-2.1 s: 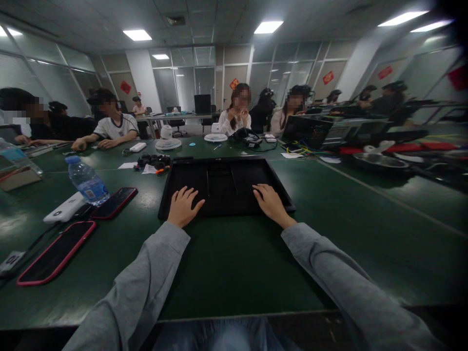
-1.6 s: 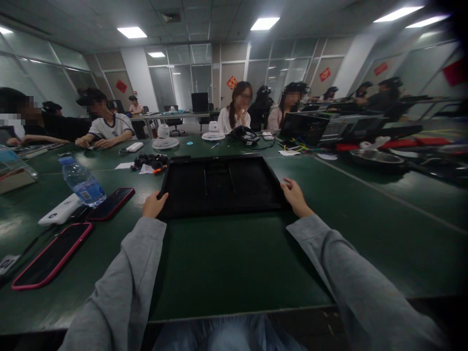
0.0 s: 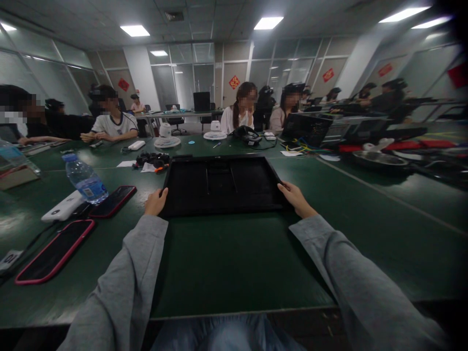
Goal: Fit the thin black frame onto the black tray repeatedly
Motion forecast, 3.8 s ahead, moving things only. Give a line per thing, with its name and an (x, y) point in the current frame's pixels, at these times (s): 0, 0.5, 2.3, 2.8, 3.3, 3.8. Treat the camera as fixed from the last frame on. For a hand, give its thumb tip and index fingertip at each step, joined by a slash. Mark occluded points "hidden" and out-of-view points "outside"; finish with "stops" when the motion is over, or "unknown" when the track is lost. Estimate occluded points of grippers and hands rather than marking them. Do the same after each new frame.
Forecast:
right hand: (277, 184)/(275, 182) (276, 183)/(276, 182) (156, 169)/(162, 160) (213, 249)/(199, 234) (279, 186)/(277, 182) (271, 188)/(273, 178)

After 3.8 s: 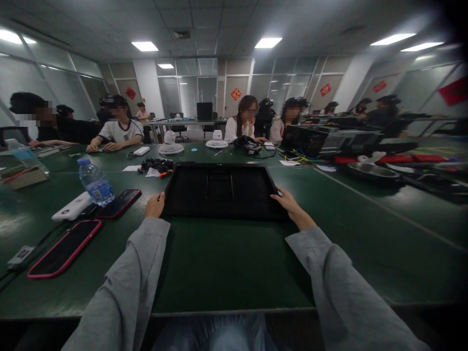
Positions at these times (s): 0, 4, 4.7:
thin black frame: (224, 188) (228, 177) (222, 192)
left hand: (164, 193)/(164, 196) (171, 188)/(170, 187) (172, 198)/(170, 198)
right hand: (270, 196)/(272, 186) (285, 188)/(294, 180) (275, 198)/(276, 195)

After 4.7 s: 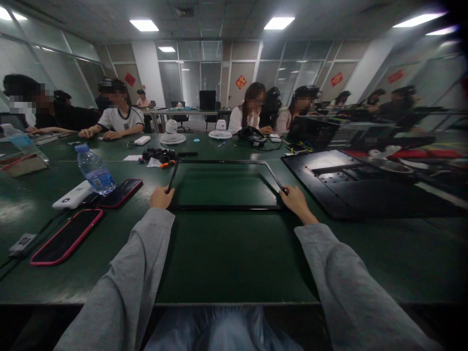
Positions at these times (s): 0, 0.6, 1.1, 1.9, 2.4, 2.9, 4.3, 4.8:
thin black frame: (225, 184) (226, 188) (226, 188) (232, 161) (235, 163) (235, 162) (226, 185) (230, 181)
left hand: (174, 189)/(172, 189) (175, 191)/(172, 190) (174, 191)/(171, 187) (169, 178)/(163, 169) (174, 180)/(167, 173) (174, 184)/(169, 175) (176, 190)/(174, 185) (202, 206)/(198, 197)
right hand: (280, 191)/(282, 188) (280, 193)/(282, 190) (280, 193)/(282, 189) (295, 179)/(297, 173) (289, 182)/(291, 177) (286, 187)/(285, 181) (283, 193)/(281, 188) (289, 190)/(288, 183)

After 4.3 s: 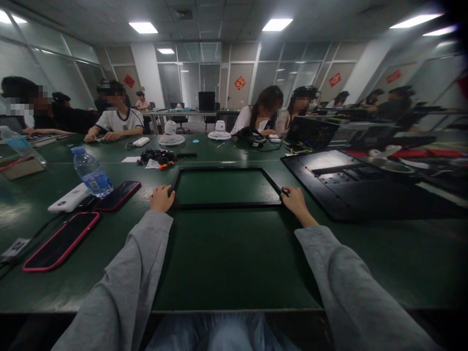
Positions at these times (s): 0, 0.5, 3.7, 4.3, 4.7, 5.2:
thin black frame: (225, 186) (230, 183) (218, 123) (234, 172) (233, 173) (230, 177)
black tray: (357, 184) (357, 184) hidden (230, 183) stops
left hand: (174, 192)/(173, 187) (200, 208)/(197, 199) (176, 179)/(173, 176) (191, 196)/(188, 189) (192, 201)/(189, 196) (191, 201)/(189, 195)

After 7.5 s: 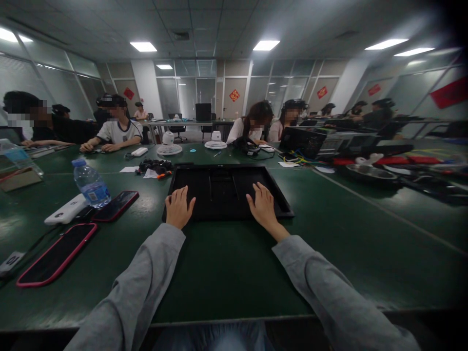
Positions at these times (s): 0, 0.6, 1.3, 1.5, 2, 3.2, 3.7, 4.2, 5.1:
left hand: (194, 199)/(188, 187) (201, 204)/(197, 194) (171, 195)/(170, 193) stops
right hand: (250, 195)/(254, 184) (237, 202)/(240, 189) (282, 191)/(281, 190) (279, 192)/(277, 191) (279, 192)/(276, 191) (277, 193)/(275, 192) (277, 191)/(274, 195) (277, 192)/(274, 196) (212, 168)/(221, 157)

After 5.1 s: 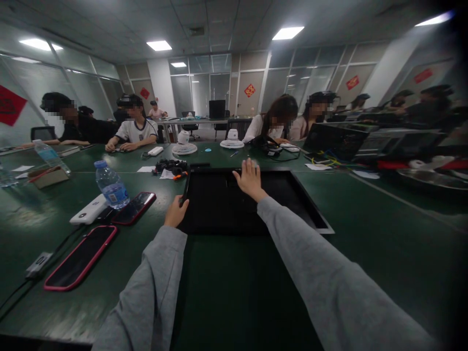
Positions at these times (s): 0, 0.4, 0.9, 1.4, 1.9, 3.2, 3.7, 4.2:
left hand: (188, 200)/(186, 197) (189, 200)/(186, 197) (187, 200)/(184, 197) (185, 200)/(183, 197) (186, 200)/(183, 196) (186, 198)/(183, 192) (184, 199)/(181, 195) (176, 200)/(175, 196)
right hand: (234, 171)/(244, 160) (199, 187)/(203, 172) (300, 205)/(306, 189) (314, 207)/(313, 197) (313, 208)/(313, 197) (320, 204)/(343, 189) (312, 208)/(313, 199) (301, 207)/(303, 194)

